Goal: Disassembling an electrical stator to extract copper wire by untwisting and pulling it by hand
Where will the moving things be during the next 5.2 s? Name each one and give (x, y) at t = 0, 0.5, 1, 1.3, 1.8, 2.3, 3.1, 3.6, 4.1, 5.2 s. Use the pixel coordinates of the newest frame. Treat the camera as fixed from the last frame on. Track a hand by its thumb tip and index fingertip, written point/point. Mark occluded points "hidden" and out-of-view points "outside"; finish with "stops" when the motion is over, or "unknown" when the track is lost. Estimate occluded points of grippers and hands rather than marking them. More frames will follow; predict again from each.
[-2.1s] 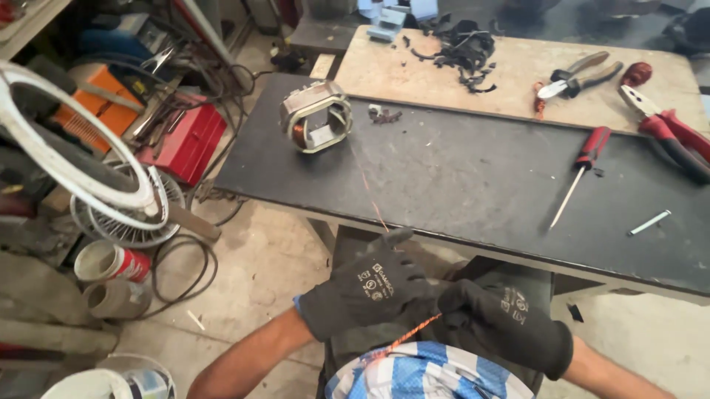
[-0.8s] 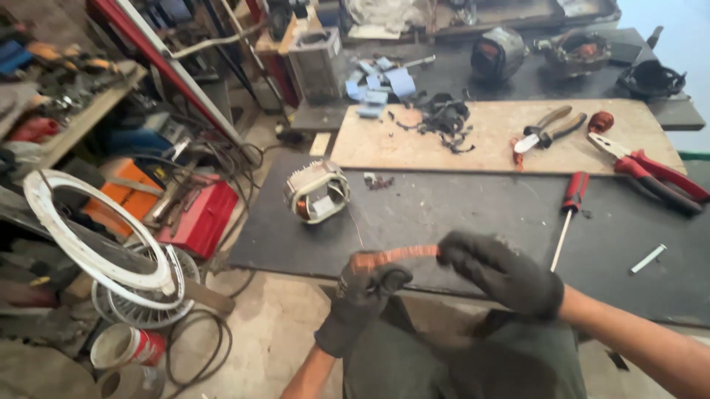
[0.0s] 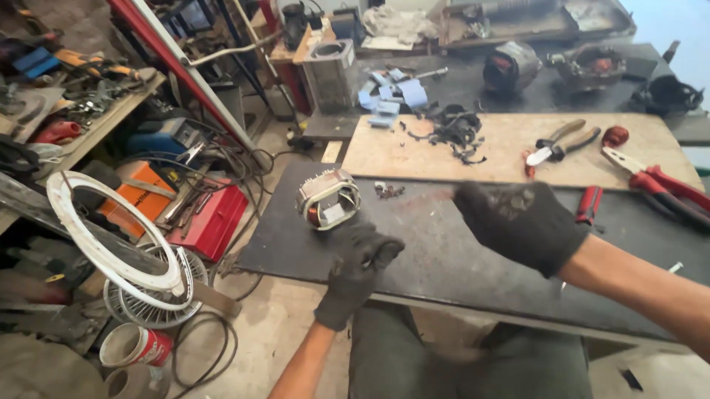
long twisted copper wire bundle: (424, 199) (411, 180) (410, 245) (399, 257) (424, 257) (400, 253) (363, 249) (357, 231) (356, 190) (382, 275)
left hand: (399, 244)/(398, 245) (380, 226)/(382, 232) (395, 269)/(396, 237) (403, 264)/(402, 251) (405, 246)/(406, 244) (377, 219)/(378, 218) (382, 212)/(378, 210) (380, 210)/(379, 212) (373, 207)/(373, 205) (361, 280)/(368, 281)
right hand: (462, 242)/(448, 223) (455, 203)/(447, 186) (454, 242)/(448, 260) (432, 276)/(419, 272) (453, 267)/(452, 263) (428, 248)/(430, 248) (394, 234)/(389, 243) (391, 218)/(369, 212) (384, 191)/(372, 184) (398, 275)/(409, 283)

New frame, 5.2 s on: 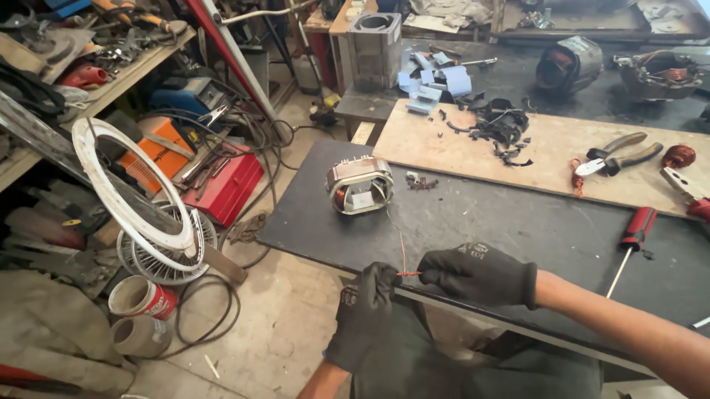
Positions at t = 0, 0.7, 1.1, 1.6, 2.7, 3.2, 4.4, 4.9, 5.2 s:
open metal stator with cream frame: (359, 185) (359, 185) (359, 185) (359, 185) (359, 185) (359, 185) (375, 199) (373, 195) (365, 194)
long twisted copper wire bundle: (408, 274) (411, 274) (401, 277) (395, 280) (390, 281) (394, 253) (427, 217) (430, 203) (393, 193)
left hand: (385, 276)/(392, 278) (380, 279)/(390, 284) (379, 278)/(387, 291) (378, 285)/(382, 291) (382, 272)/(384, 299) (377, 191)/(354, 168) (409, 161)/(366, 167) (395, 155)/(370, 160) (352, 211)/(361, 184)
right hand: (427, 278)/(438, 288) (444, 281)/(444, 273) (425, 284)/(419, 268) (417, 277)/(407, 272) (400, 283)/(393, 263) (405, 272)/(396, 268) (427, 225)/(430, 219) (416, 216)/(415, 205) (391, 208)/(389, 195)

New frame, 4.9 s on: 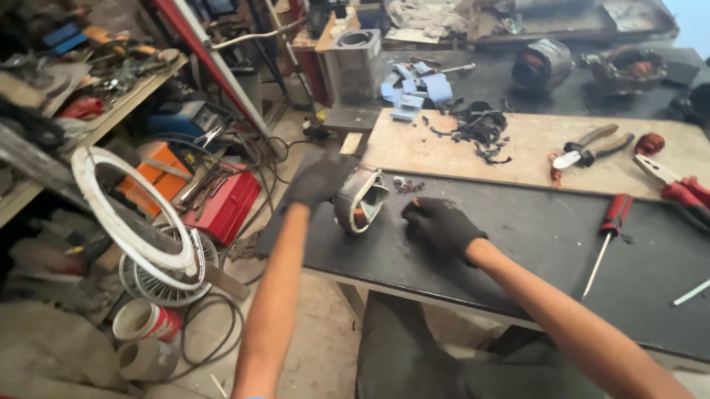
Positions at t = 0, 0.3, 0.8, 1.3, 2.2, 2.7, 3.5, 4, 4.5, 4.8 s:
long twisted copper wire bundle: (416, 203) (390, 188) (434, 197) (524, 238) hidden hidden hidden hidden (453, 219) (453, 219)
left hand: (377, 159)/(356, 166) (344, 217)/(352, 191) (362, 188)/(352, 171) (359, 181)/(362, 170) (344, 189)/(350, 165) (359, 192)/(364, 173) (358, 191)/(361, 171) (354, 193)/(359, 172) (351, 192)/(359, 173) (354, 187)/(360, 173)
right hand: (404, 216)/(402, 207) (379, 211)/(377, 199) (424, 229)/(414, 220) (523, 264)/(498, 243) (429, 272)/(409, 241) (388, 246)/(377, 222) (388, 248)/(381, 226) (382, 248)/(379, 223) (376, 241)/(369, 216) (365, 228)/(364, 219)

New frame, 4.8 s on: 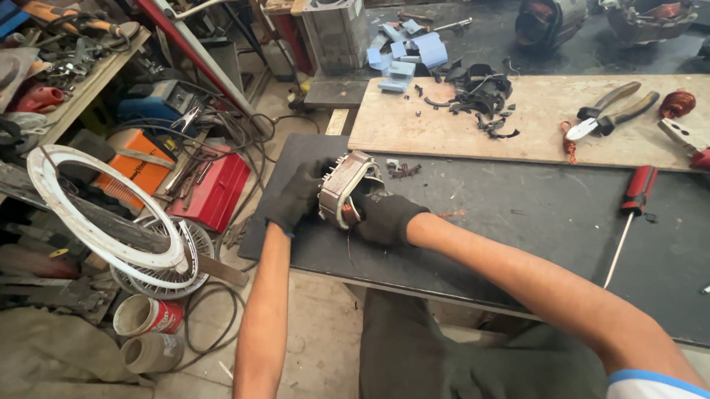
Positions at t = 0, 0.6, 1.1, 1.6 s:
left hand: (345, 175)/(351, 158) (344, 160)/(348, 157) (354, 155)/(349, 161) (354, 169)/(357, 154)
right hand: (360, 224)/(358, 212) (359, 184)/(372, 207) (365, 182)/(374, 200) (390, 213)/(388, 203)

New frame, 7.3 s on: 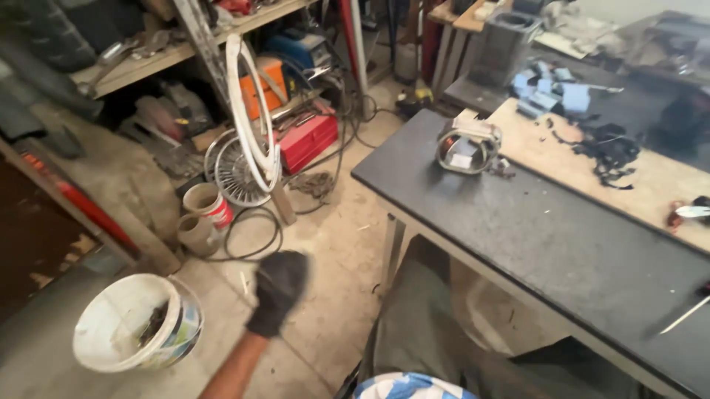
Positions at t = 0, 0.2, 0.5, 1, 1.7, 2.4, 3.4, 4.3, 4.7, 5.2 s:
long twisted copper wire bundle: hidden hidden (504, 386) (481, 344) (490, 362) (486, 360) (488, 353) (491, 369) (483, 363) (491, 370)
left hand: (304, 266)/(303, 265) (471, 343)/(465, 331) (504, 389)/(499, 364) (492, 355)/(495, 361) (491, 366)/(484, 380) (495, 365)/(493, 371) (489, 351)/(486, 366) (497, 361)/(490, 375) (483, 360)/(479, 368) (497, 357)/(493, 374)

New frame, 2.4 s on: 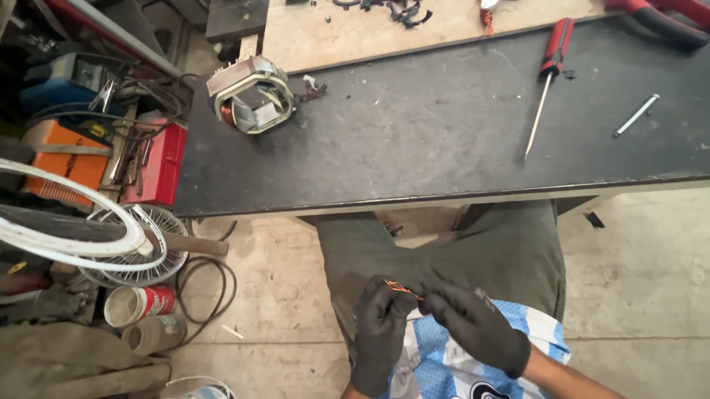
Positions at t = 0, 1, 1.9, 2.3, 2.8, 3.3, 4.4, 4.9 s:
left hand: (411, 290)/(415, 294) (400, 283)/(407, 295) (405, 294)/(412, 305) (402, 291)/(401, 304) (403, 292)/(412, 303) (402, 288)/(406, 294) (406, 288)/(407, 295) (395, 289)/(401, 296)
right hand: (428, 299)/(426, 310) (423, 305)/(414, 284) (433, 313)/(405, 311) (433, 315)/(433, 331) (436, 321)/(429, 340) (425, 309)/(438, 324) (428, 300)/(418, 285) (420, 303)/(412, 293)

